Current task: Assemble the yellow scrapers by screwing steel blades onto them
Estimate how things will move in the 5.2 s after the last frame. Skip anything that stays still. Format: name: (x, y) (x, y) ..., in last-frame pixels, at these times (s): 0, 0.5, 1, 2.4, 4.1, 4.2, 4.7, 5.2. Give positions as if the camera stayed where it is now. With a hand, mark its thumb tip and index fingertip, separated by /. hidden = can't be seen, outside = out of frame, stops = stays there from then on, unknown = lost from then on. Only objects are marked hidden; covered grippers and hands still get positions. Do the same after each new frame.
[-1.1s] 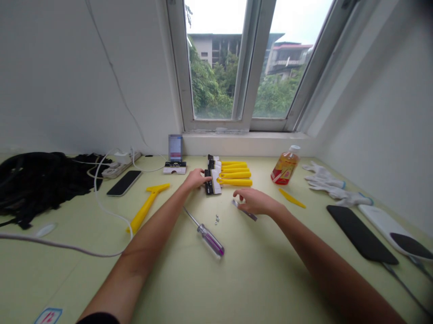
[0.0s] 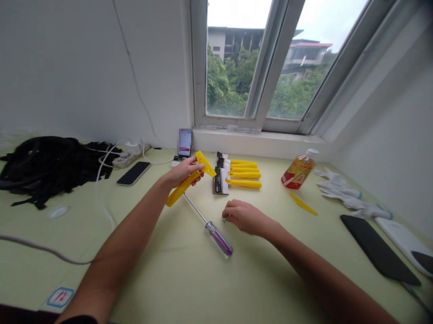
yellow scraper handle: (187, 182) (196, 187) (199, 187) (217, 209) (202, 203) (201, 204) (209, 209) (222, 217)
steel blade: (254, 213) (254, 213) (254, 213) (245, 193) (222, 176) (222, 177) (231, 185) (241, 193)
yellow clamp plate: (304, 204) (304, 204) (304, 204) (304, 204) (304, 204) (299, 210) (285, 183) (261, 176)
left hand: (205, 168)/(204, 166) (213, 169)/(209, 169) (212, 167)/(210, 167) (239, 198)/(238, 191) (223, 172)/(220, 178) (224, 173)/(222, 179) (232, 180)/(229, 187) (242, 193)/(237, 190)
right hand: (227, 217)/(224, 221) (227, 215)/(224, 220) (267, 203)/(264, 198) (245, 193)/(245, 178) unknown

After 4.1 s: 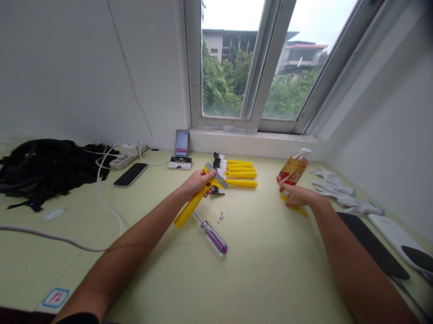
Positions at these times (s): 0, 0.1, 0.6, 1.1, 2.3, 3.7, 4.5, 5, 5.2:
yellow scraper handle: (195, 202) (194, 202) (201, 207) (212, 215) (209, 216) (209, 218) (212, 218) stops
steel blade: (216, 176) (217, 177) (225, 184) (235, 192) (237, 195) (233, 193) (234, 196) (227, 185) (228, 186)
yellow clamp plate: (297, 208) (291, 208) (276, 180) (254, 174) (247, 186) (252, 177) (228, 182) (217, 194) (219, 194)
left hand: (218, 171)/(215, 178) (219, 173)/(216, 179) (226, 179)/(224, 186) (235, 192)/(231, 189) (239, 190)/(235, 195) (232, 189)/(230, 192) (228, 185)/(232, 196) stops

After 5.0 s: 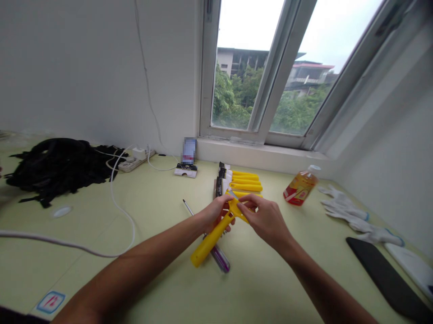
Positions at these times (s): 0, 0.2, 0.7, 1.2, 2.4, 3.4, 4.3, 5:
yellow scraper handle: (216, 234) (216, 235) (215, 235) (216, 235) (202, 206) (205, 211) (217, 229) (218, 228)
steel blade: (234, 197) (235, 198) (238, 201) (244, 201) (223, 178) (229, 186) (245, 206) (249, 216)
yellow clamp plate: (237, 211) (238, 211) (236, 207) (243, 208) (220, 181) (226, 189) (240, 209) (243, 213)
left hand: (234, 198)/(238, 208) (236, 198)/(238, 208) (240, 201)/(239, 204) (248, 205)/(244, 205) (225, 180)/(220, 181) (230, 187)/(226, 187) (242, 211)/(244, 211) (245, 214)/(246, 214)
right hand: (240, 203)/(238, 203) (238, 203)/(239, 206) (240, 203)/(243, 206) (241, 214)/(243, 210) (240, 212)/(239, 215) (233, 240)/(227, 239) (245, 209)/(247, 211) (239, 209)/(242, 197)

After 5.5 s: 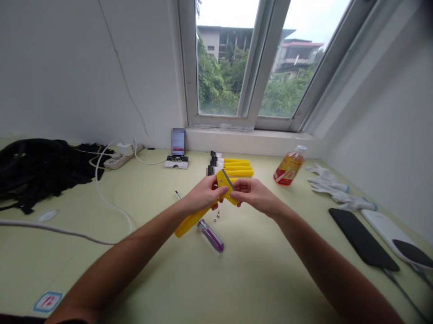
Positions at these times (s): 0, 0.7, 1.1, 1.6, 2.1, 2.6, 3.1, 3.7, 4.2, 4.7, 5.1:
yellow scraper handle: (201, 210) (220, 192) (200, 183) (200, 188) (208, 200) (209, 201) (211, 199) (213, 197) (207, 193) (206, 195) (207, 197)
steel blade: (231, 183) (236, 178) (218, 163) (212, 159) (225, 170) (226, 171) (228, 171) (228, 178) (240, 190) (239, 195) (241, 196)
yellow clamp plate: (227, 186) (232, 182) (215, 167) (211, 163) (224, 176) (224, 177) (226, 177) (228, 182) hidden hidden hidden
left hand: (232, 187)/(230, 185) (226, 191)/(228, 173) (215, 174)/(214, 163) (217, 173)/(211, 176) (230, 183)/(225, 189) (232, 183)/(228, 190) (233, 183)/(232, 182) (234, 187)/(232, 178) (223, 194)/(236, 179) (229, 191)/(235, 181) (229, 195)/(239, 186)
right hand: (229, 195)/(229, 192) (231, 186)/(234, 186) (222, 205)/(218, 205) (221, 209)/(219, 213) (236, 179)/(239, 179) (236, 179)/(238, 180) (237, 179)/(240, 179) (239, 181)/(242, 179) (240, 183)/(250, 179) (240, 189)/(249, 185) (241, 189)/(251, 184)

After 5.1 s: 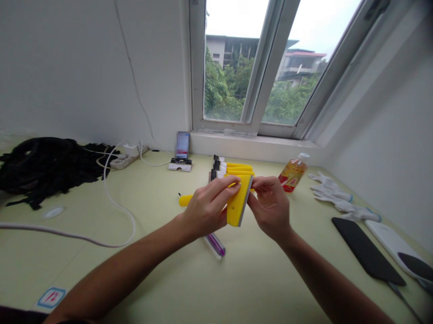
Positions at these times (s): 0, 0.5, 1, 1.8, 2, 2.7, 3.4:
yellow scraper handle: (212, 200) (211, 200) (212, 201) (215, 208) (215, 213) (216, 216) (205, 200)
steel blade: (246, 201) (246, 200) (246, 200) (231, 178) (231, 177) (231, 179) (212, 162)
yellow clamp plate: hidden hidden hidden (230, 185) (230, 183) (230, 185) (212, 168)
small metal screw: hidden hidden hidden (241, 188) (240, 187) (239, 188) (220, 171)
left hand: (233, 199)/(244, 190) (232, 203)/(244, 192) (232, 200)/(246, 189) (240, 190)/(238, 190) (240, 189)/(235, 198) (241, 191)/(236, 195) (223, 172)/(217, 175)
right hand: (245, 193)/(255, 189) (244, 193)/(254, 189) (245, 193)/(254, 189) (244, 192)/(251, 192) (245, 189)/(254, 183) (242, 188)/(250, 176) (232, 194)/(235, 187)

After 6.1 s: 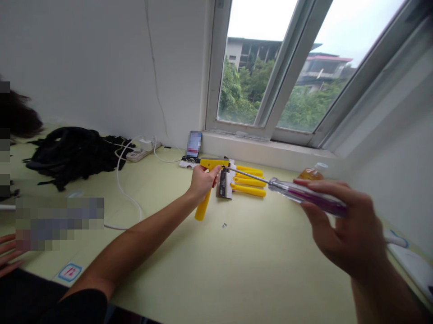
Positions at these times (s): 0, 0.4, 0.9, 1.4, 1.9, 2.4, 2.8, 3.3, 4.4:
purple-handled screwdriver: (288, 190) (284, 184) (282, 186) (277, 187) (280, 183) (282, 183) (281, 187) (281, 183) (283, 182)
right hand: (303, 200)/(311, 183) (301, 191)/(304, 174) (300, 191)/(306, 171) (294, 195)/(296, 177) (293, 197)/(299, 175) (292, 194)/(297, 177) (287, 198)/(289, 181) (288, 195)/(292, 178) (285, 192)/(291, 177)

